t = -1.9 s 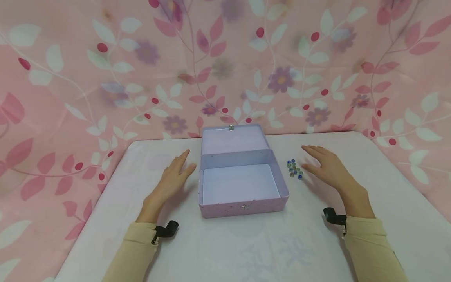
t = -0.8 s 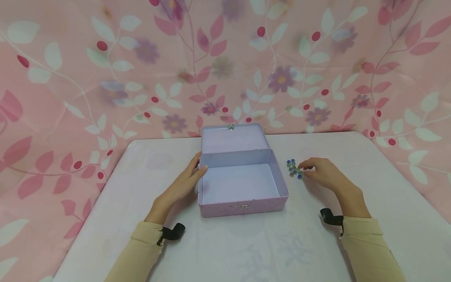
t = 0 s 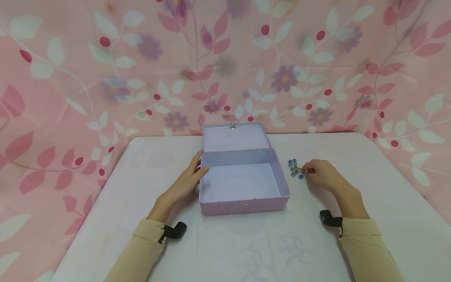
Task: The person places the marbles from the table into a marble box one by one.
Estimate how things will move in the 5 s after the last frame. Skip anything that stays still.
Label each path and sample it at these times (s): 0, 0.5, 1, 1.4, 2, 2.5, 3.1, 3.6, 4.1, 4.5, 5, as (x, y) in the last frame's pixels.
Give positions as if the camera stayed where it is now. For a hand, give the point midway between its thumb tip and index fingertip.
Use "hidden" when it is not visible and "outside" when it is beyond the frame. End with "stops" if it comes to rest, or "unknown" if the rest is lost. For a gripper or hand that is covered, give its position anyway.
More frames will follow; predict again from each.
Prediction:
green glass marble: (304, 172) (306, 172) (307, 168) (306, 163) (301, 159) (293, 158) (280, 163) (269, 172) (264, 181) (263, 183) (259, 186)
right hand: (305, 174) (306, 174) (306, 170) (305, 164) (301, 160) (291, 159) (277, 166) (266, 175) (261, 184) (260, 186) (260, 188)

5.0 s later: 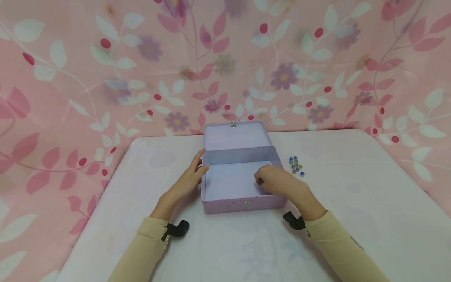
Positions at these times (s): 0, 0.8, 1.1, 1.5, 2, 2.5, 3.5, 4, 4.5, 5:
green glass marble: (260, 182) (251, 174) (248, 171) (244, 167) stops
right hand: (261, 186) (253, 181) (252, 175) (257, 167) (265, 160) (276, 153) (296, 158) (299, 164) stops

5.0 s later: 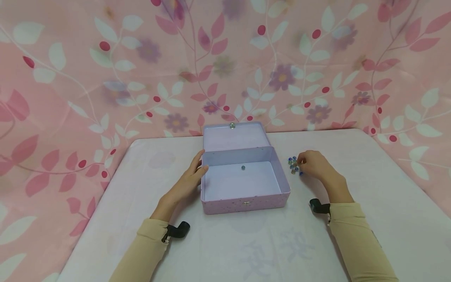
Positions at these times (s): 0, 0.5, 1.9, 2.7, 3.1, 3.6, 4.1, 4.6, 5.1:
yellow-green glass marble: (300, 164) (299, 157) (274, 156) (263, 167) (262, 170) (260, 176) (260, 180) (260, 181) (261, 184)
right hand: (300, 165) (299, 158) (272, 159) (260, 170) (258, 174) (256, 178) (259, 183) stops

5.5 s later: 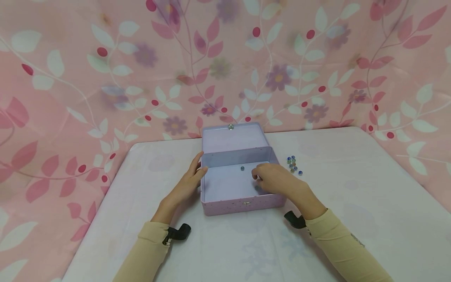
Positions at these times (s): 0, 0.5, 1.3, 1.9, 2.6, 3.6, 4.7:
right hand: (255, 183) (255, 177) (258, 171) (260, 170) (261, 168) (283, 156) (297, 171)

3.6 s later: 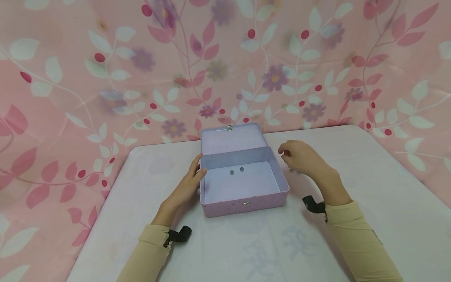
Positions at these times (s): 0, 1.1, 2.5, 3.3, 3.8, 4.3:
dark blue glass marble: hidden (297, 168) (297, 163) (283, 156) (268, 162) (259, 171)
right hand: (281, 156) (296, 170) (296, 162) (281, 156) (267, 164) (257, 173)

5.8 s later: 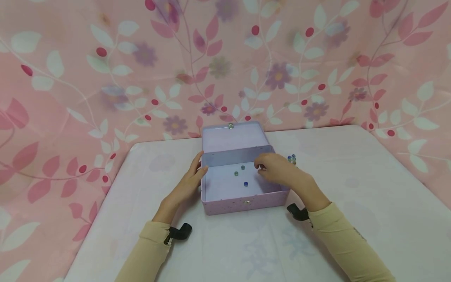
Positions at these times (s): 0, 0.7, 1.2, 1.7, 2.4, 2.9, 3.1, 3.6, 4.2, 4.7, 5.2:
blue-green glass marble: hidden hidden hidden hidden (294, 167) (295, 166) (295, 164) (292, 155) (281, 150) (266, 156) (255, 164)
right hand: (256, 171) (268, 158) (272, 156) (286, 158) (294, 167) (296, 167) (296, 166) (292, 156) (280, 150) (265, 157) (254, 167)

